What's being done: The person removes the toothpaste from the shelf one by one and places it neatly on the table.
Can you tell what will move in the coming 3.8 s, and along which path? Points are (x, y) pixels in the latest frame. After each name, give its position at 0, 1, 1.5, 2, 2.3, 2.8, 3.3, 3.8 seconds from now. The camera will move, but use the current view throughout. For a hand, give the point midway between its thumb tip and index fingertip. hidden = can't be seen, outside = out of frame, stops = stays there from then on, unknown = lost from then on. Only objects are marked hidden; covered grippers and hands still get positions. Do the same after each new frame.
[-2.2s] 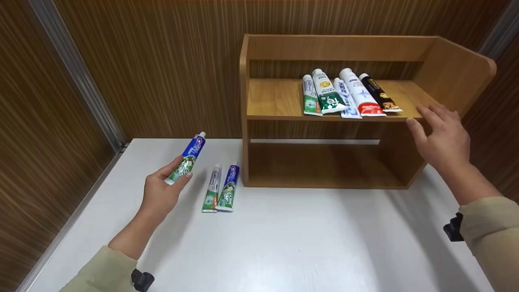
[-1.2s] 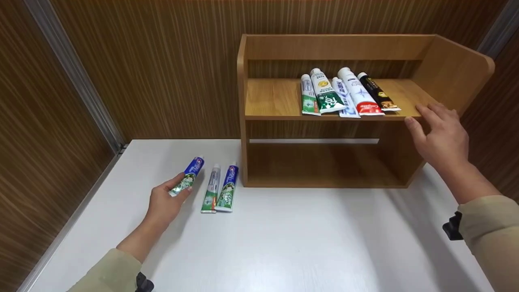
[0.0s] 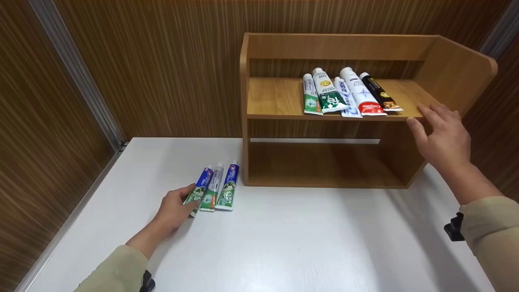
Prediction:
left hand: (201, 190) (204, 190) (205, 190) (206, 190) (207, 180) (234, 161) (289, 126) (326, 91)

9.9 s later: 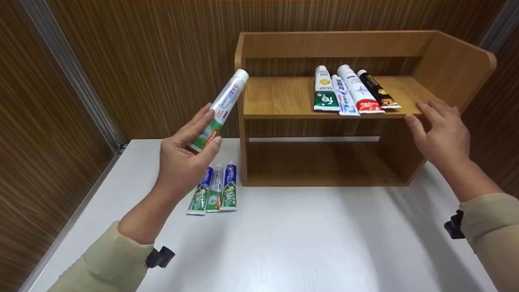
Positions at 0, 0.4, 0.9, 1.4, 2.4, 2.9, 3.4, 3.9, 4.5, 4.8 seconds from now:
silver and green Colgate toothpaste tube: (221, 109) (191, 106) (173, 114) (166, 131) (168, 162) (174, 174) (180, 183) (184, 188) (188, 189) (189, 193)
left hand: (222, 122) (195, 119) (178, 124) (172, 138) (174, 167) (177, 179) (184, 187) (187, 191) stops

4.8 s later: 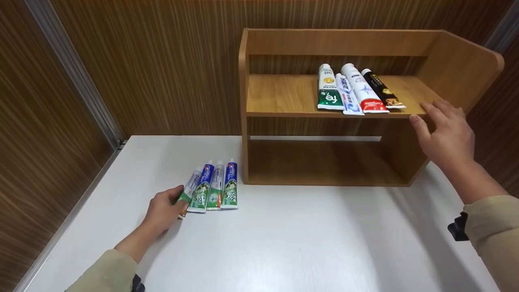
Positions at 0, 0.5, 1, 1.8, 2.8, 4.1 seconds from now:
left hand: (189, 191) (190, 191) (191, 190) (194, 174) (274, 135) (358, 97)

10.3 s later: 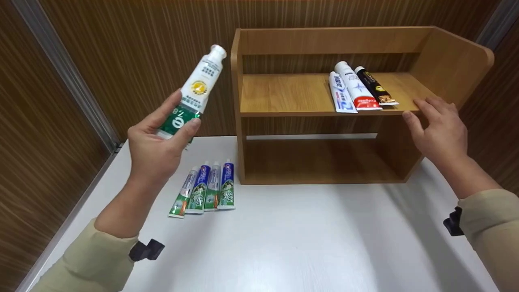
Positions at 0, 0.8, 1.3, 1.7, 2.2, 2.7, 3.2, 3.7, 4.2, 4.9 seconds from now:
white and dark green fe toothpaste tube: (195, 93) (165, 119) (157, 142) (158, 158) (160, 171) (165, 181) (167, 183) (168, 187) (170, 190) (172, 192)
left hand: (194, 104) (167, 125) (159, 147) (160, 162) (162, 174) (167, 182) (168, 186) (170, 190) (171, 193) (173, 194)

